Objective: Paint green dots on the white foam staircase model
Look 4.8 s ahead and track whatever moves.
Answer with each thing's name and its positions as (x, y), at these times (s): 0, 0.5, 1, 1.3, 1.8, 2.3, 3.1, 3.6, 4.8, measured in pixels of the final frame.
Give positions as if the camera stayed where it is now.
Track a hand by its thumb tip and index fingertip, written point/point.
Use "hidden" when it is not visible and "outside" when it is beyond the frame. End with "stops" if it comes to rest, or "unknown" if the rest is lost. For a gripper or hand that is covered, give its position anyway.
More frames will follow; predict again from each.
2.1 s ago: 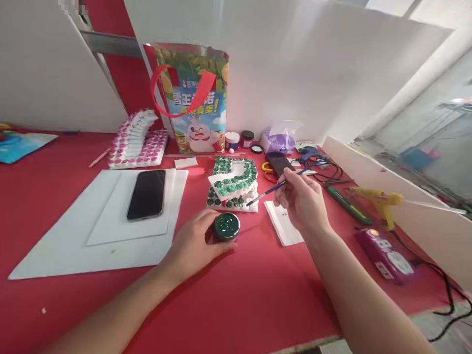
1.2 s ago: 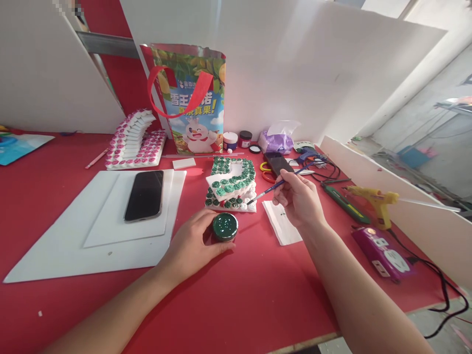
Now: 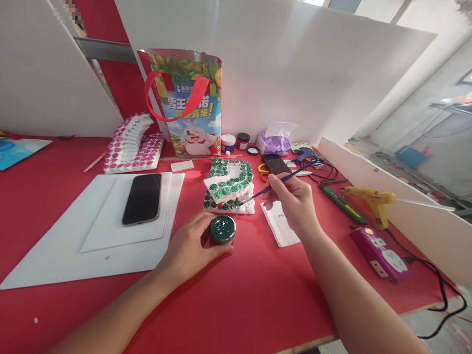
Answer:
right hand: (268, 174)/(270, 188) (255, 185)/(255, 198) (252, 186)/(250, 197) (253, 185)/(254, 200) (254, 185)/(257, 201) (254, 185)/(257, 200) (258, 182)/(259, 196) (257, 182)/(260, 197) (254, 185)/(255, 199)

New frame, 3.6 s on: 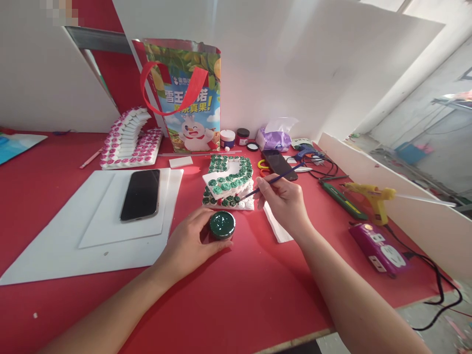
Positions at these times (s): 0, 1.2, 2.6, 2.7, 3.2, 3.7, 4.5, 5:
blue paintbrush: (274, 181) (273, 181) (271, 182) (273, 182) (283, 182) (270, 188) (273, 182) (270, 184)
right hand: (257, 178)/(260, 193) (254, 181)/(255, 195) (255, 183)/(254, 197) (255, 183)/(255, 197) (274, 175)/(271, 189) (257, 187)/(255, 202) (259, 179)/(259, 192) (255, 182)/(256, 202)

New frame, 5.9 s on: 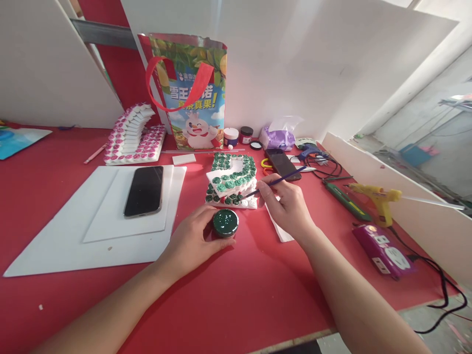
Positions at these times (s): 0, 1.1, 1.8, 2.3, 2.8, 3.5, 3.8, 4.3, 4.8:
right hand: (260, 182)/(259, 198) (260, 184)/(258, 199) (260, 183)/(259, 198) (263, 178)/(260, 188) (257, 183)/(256, 189) (253, 187)/(253, 194) stops

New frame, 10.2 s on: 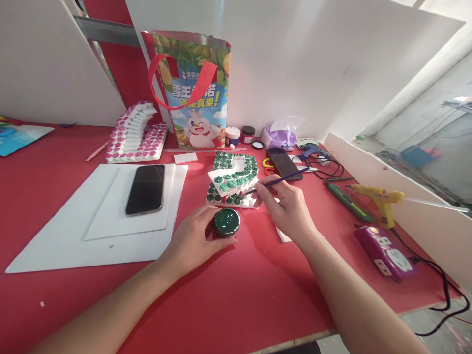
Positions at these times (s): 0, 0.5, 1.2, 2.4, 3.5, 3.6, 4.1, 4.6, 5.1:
blue paintbrush: (277, 181) (275, 181) (280, 181) (275, 188) (303, 183) (300, 186) (275, 193) (286, 187) (275, 184)
left hand: (237, 237)/(231, 213) (236, 237)/(231, 212) (237, 236)/(230, 216) (234, 236)/(225, 221) (239, 237)/(231, 214) stops
right hand: (258, 185)/(257, 192) (258, 186)/(256, 192) (272, 172)/(274, 182) (272, 171)/(274, 185) (286, 179)/(280, 191) (275, 188)/(269, 198) (251, 196)/(251, 211) (260, 190)/(257, 201) (258, 183)/(256, 191)

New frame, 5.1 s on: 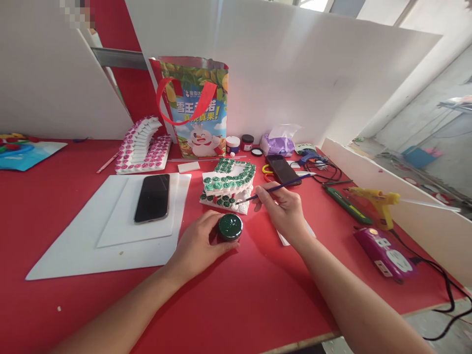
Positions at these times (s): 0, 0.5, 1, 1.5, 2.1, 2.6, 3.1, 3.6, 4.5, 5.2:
right hand: (257, 189)/(256, 197) (253, 190)/(251, 199) (254, 190)/(254, 201) (251, 192)/(250, 202) (254, 192)/(250, 202) (252, 192)/(251, 202) (250, 194)/(248, 204) (252, 194)/(250, 204) (262, 195)/(257, 207) (254, 191)/(252, 200)

